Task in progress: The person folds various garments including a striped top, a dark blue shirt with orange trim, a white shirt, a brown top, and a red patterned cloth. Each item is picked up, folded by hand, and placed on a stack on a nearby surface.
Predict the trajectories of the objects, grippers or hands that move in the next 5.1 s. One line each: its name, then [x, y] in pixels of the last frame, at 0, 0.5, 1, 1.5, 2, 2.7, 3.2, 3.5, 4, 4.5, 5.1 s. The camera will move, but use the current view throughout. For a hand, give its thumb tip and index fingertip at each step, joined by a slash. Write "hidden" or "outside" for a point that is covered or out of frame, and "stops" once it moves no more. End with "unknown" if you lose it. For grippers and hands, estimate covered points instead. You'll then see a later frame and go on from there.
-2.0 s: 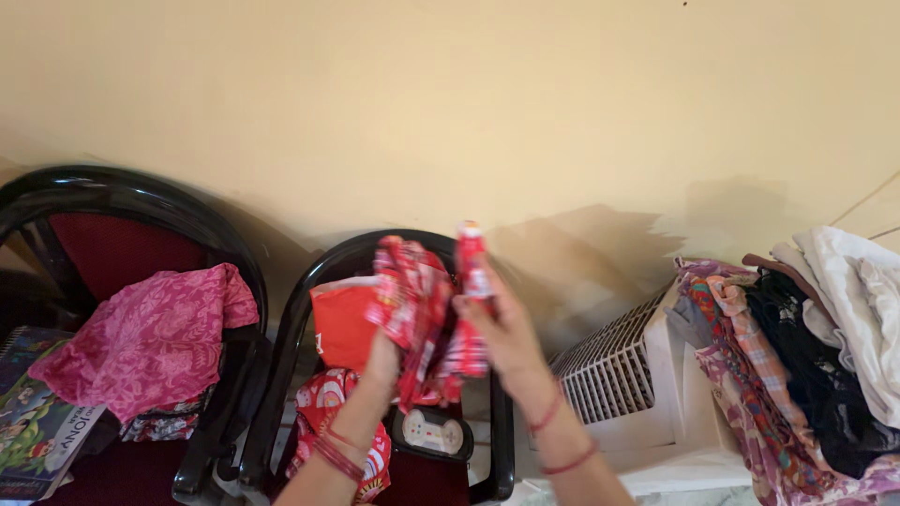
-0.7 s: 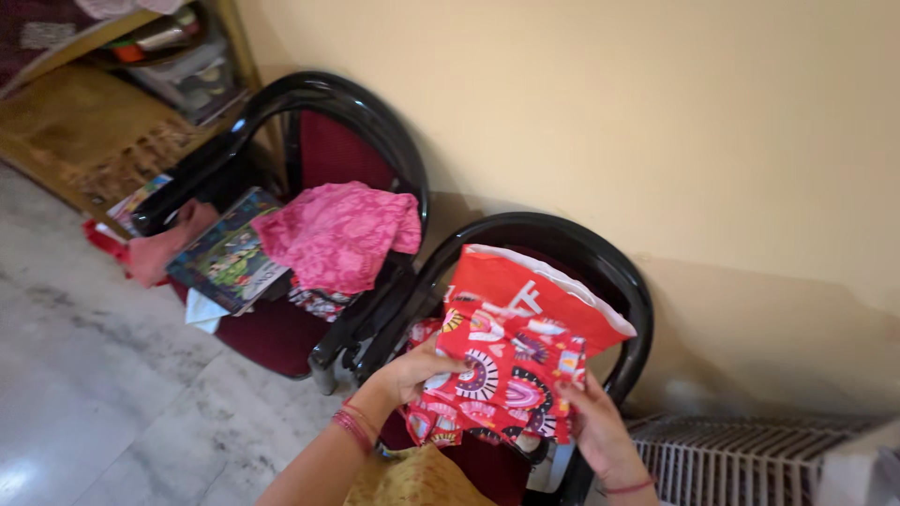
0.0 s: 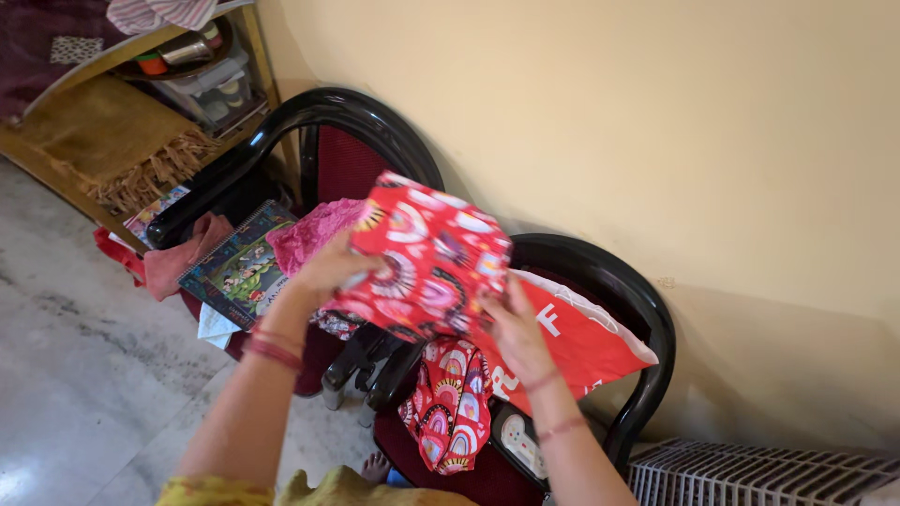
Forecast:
red rainbow-patterned garment: [422, 260] [381, 259] [380, 261] [380, 261] [380, 261] [380, 261] [380, 261] [380, 261] hidden hidden hidden
red rainbow-patterned garment: [450, 405] [448, 394] [453, 395] [458, 401] [451, 401] [454, 387] [428, 393] [440, 370] [391, 275] [410, 264] [410, 264]
left hand: [380, 264]/[376, 227] [402, 291]/[389, 251] [423, 420]/[421, 387] [444, 394]/[431, 393] [448, 408]/[423, 386] [431, 355]/[433, 349] [396, 366]/[404, 354] [409, 343]/[421, 335] [368, 269]/[373, 274] [471, 335]/[458, 308] outside
right hand: [485, 300]/[492, 273] [470, 395]/[477, 392] [464, 416]/[493, 419] [465, 429]/[474, 424] [470, 382]/[471, 382] [533, 375]/[522, 353] [483, 353]/[492, 320] [529, 302]/[505, 293] [496, 307]/[483, 301] [484, 315]/[470, 301] outside

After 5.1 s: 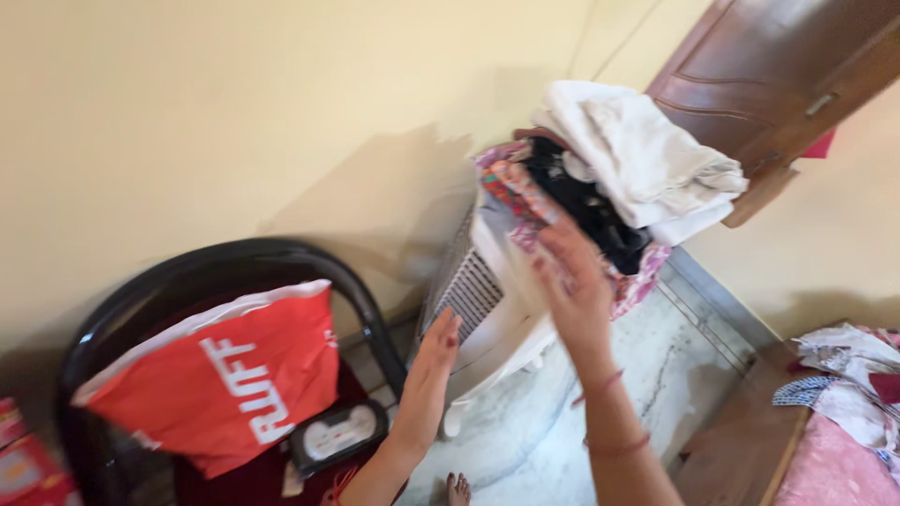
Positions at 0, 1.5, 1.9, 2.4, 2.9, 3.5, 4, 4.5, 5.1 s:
stack of folded clothes: [605, 190] [651, 173] [645, 185] [639, 187] [620, 202] [642, 178] [627, 189] [593, 200] [601, 205]
left hand: [445, 343]/[446, 313] [548, 190]/[544, 206] [565, 176]/[572, 181] [531, 217]/[541, 223] [542, 217]/[545, 224] [556, 210]/[519, 216] [584, 183]/[511, 210] [520, 211]/[498, 224] [516, 223]/[491, 238]
right hand: [538, 263]/[547, 234] [588, 313]/[584, 229] [611, 237]/[623, 202] [611, 250]/[619, 214] [667, 116]/[668, 126] [639, 172]/[617, 142] [667, 137]/[642, 142] [627, 179]/[588, 195] [635, 181]/[589, 202]

